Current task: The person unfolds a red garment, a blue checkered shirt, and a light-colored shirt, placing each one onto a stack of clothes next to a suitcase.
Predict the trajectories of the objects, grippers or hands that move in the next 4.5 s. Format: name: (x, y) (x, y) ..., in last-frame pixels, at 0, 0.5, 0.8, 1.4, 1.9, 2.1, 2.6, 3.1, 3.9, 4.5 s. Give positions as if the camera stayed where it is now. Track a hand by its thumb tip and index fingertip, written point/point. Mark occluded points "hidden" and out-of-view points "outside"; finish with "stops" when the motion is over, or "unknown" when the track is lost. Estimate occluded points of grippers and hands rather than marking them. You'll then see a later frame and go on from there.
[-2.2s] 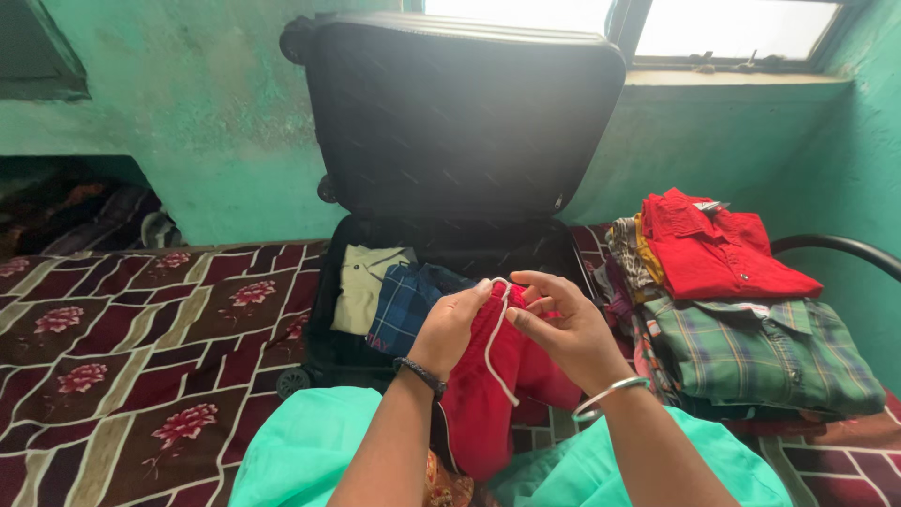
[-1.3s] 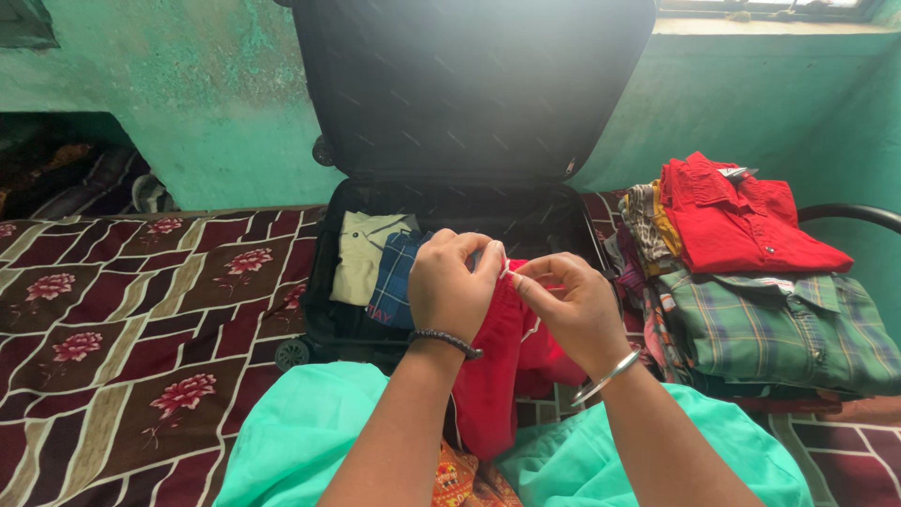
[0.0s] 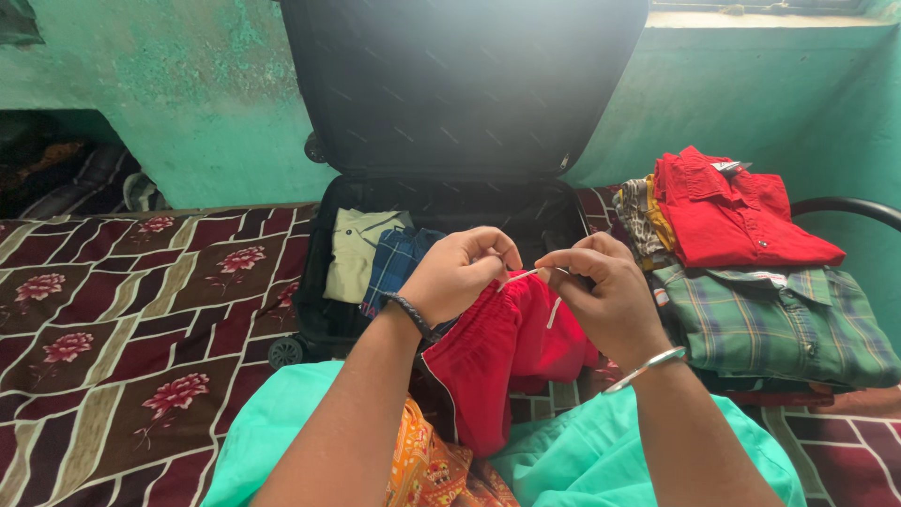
left hand: (499, 257)/(513, 265) (528, 254)/(530, 245) (535, 246)/(549, 233) (487, 225)/(496, 207) (502, 236)/(509, 221) (524, 243)/(528, 228) (509, 237)/(515, 212) (521, 275)/(528, 271) (504, 249)/(506, 255) (521, 260)/(528, 263)
right hand: (544, 279)/(541, 268) (543, 275)/(537, 262) (544, 270)/(537, 256) (527, 292)/(520, 290) (543, 295)/(527, 286) (546, 273)/(526, 264) (538, 271)/(529, 270) (542, 269)/(533, 271) (537, 305)/(524, 303) (555, 282)/(542, 283)

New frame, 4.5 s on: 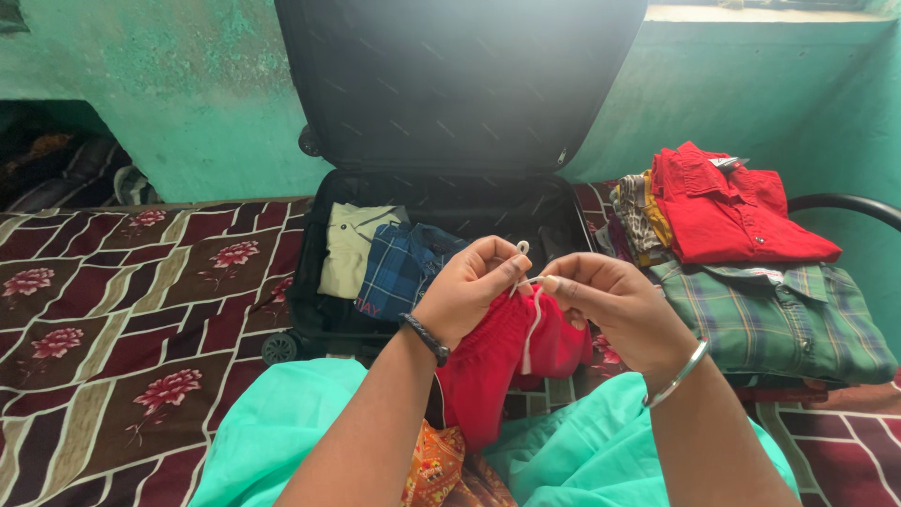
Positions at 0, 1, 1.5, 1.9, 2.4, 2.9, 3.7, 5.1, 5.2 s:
left hand: (520, 261)/(526, 264) (533, 273)/(542, 261) (535, 283)/(535, 280) (524, 280)/(532, 276) (522, 274)/(523, 267) (516, 273)/(517, 265) (517, 282)/(518, 277) (513, 273)/(517, 263) (505, 270)/(505, 260)
right hand: (554, 283)/(541, 284) (560, 267)/(567, 251) (549, 271)/(561, 250) (540, 283)/(525, 269) (543, 278)/(535, 268) (527, 290)/(529, 275) (529, 291)/(525, 289) (544, 282)/(531, 277) (545, 284)/(535, 279)

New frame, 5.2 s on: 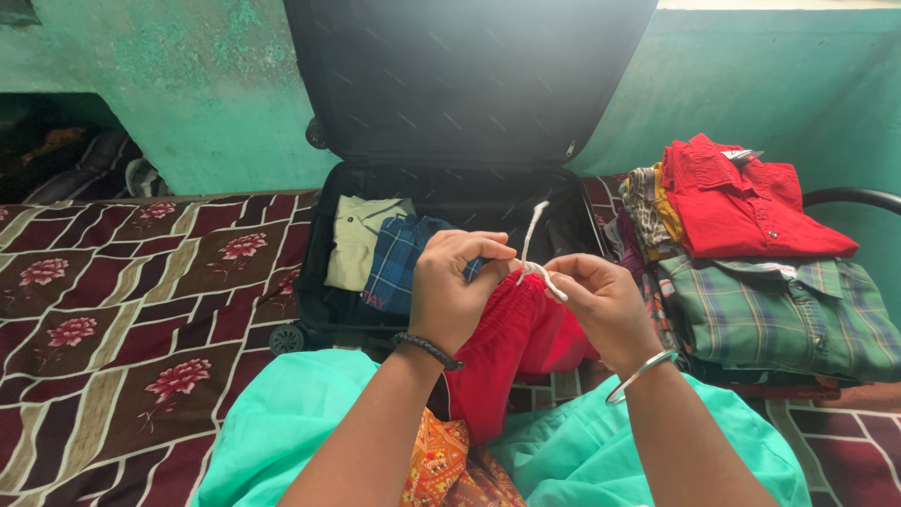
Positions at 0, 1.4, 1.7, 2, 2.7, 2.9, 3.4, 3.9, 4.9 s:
red drawstring shorts: (507, 342) (500, 381) (508, 345) (510, 341) (514, 336) (512, 337) (518, 337) (515, 311) (601, 222)
left hand: (510, 263)/(510, 253) (498, 274)/(499, 277) (483, 280)/(459, 282) (503, 299)/(512, 279) (500, 280)/(510, 257) (513, 279)/(524, 271) (534, 233)/(540, 239) (510, 214)/(527, 234) (439, 305)/(438, 277)
right hand: (551, 277)/(540, 272) (516, 334)/(503, 328) (541, 280)/(530, 272) (554, 273)/(544, 256) (568, 253)/(553, 247) (574, 254)/(559, 244) (535, 283)/(533, 216) (558, 215)/(560, 186) outside

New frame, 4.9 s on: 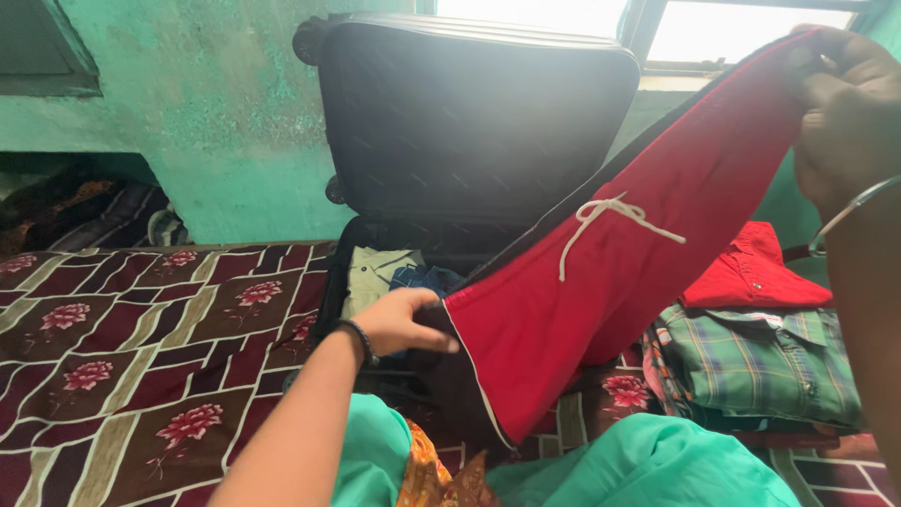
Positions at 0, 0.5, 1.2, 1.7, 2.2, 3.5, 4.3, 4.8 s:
red drawstring shorts: (598, 275) (552, 260) (553, 252) (536, 243) (526, 291) (573, 282) (568, 283) (545, 294)
left hand: (452, 348)/(451, 322) (353, 192)/(338, 165) (394, 152)/(359, 144) (331, 94)/(311, 88) (487, 153)/(500, 112) (519, 296)/(549, 285) (490, 319)/(490, 308) (475, 288)/(485, 248)
right hand: (798, 49)/(798, 24) (752, 104)/(763, 91) (771, 121)/(783, 112) (806, 114)/(793, 90) (627, 170)/(614, 152) (615, 174)/(625, 146) (627, 180)/(638, 155) (626, 207)/(629, 182)

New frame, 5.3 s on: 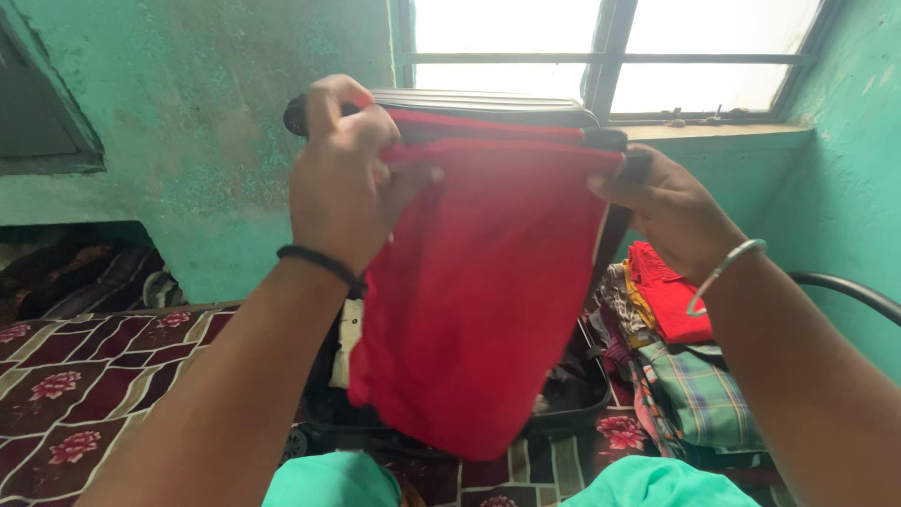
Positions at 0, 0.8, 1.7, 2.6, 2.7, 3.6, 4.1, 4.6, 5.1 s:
red drawstring shorts: (479, 282) (497, 276) (507, 320) (511, 307) (523, 329) (545, 350) (520, 334) (499, 315) (464, 286)
left hand: (434, 174)/(393, 149) (415, 138)/(394, 114) (517, 220)/(475, 160) (437, 159)/(403, 126) (435, 186)/(388, 146) (428, 263)/(440, 244) (434, 249)/(383, 210) (401, 254)/(400, 217) (384, 218)/(392, 206)
right hand: (605, 181)/(584, 160) (603, 132)/(579, 112) (518, 168)/(515, 155) (561, 260)/(534, 246) (558, 242)/(538, 232) (618, 226)/(593, 220) (613, 231)/(621, 197) (599, 240)/(587, 202) (542, 229)/(557, 206)

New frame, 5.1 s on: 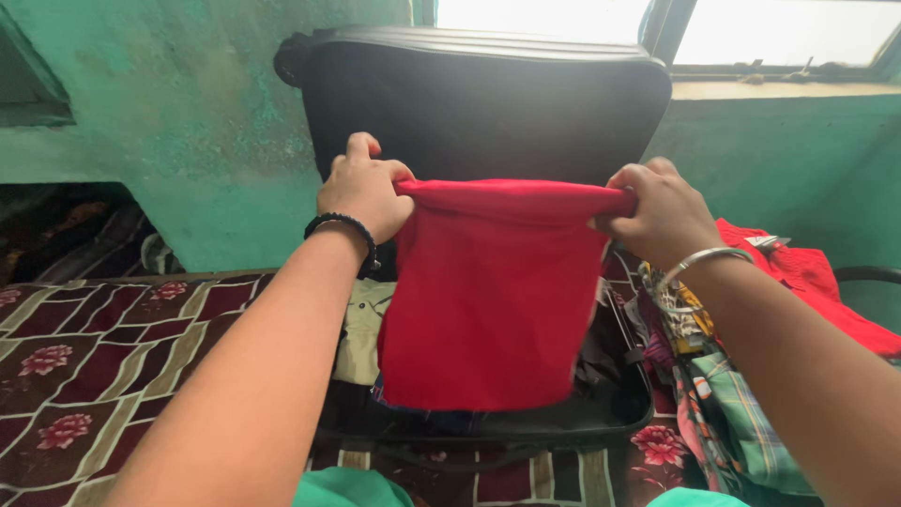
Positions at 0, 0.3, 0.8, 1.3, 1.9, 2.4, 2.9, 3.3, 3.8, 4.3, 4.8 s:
red drawstring shorts: (496, 289) (483, 228) (461, 357) (466, 358) (469, 341) (470, 348) (467, 349) (464, 350) (517, 315) (804, 343) (814, 392)
left hand: (400, 203)/(410, 187) (399, 210)/(407, 177) (387, 391)/(391, 365) (404, 352)/(414, 346) (423, 326)/(409, 304) (417, 322)/(395, 308) (417, 326)/(393, 315) (419, 327)/(393, 321) (455, 277)/(451, 270) (685, 313)/(657, 282) (725, 363)/(674, 331)
right hand: (595, 222)/(616, 193) (569, 226)/(586, 207) (546, 414)/(547, 384) (555, 413)/(549, 395) (542, 320)/(535, 334) (530, 336)/(544, 336) (520, 356)/(557, 332) (520, 358)/(553, 361) (588, 328)/(572, 330) outside outside

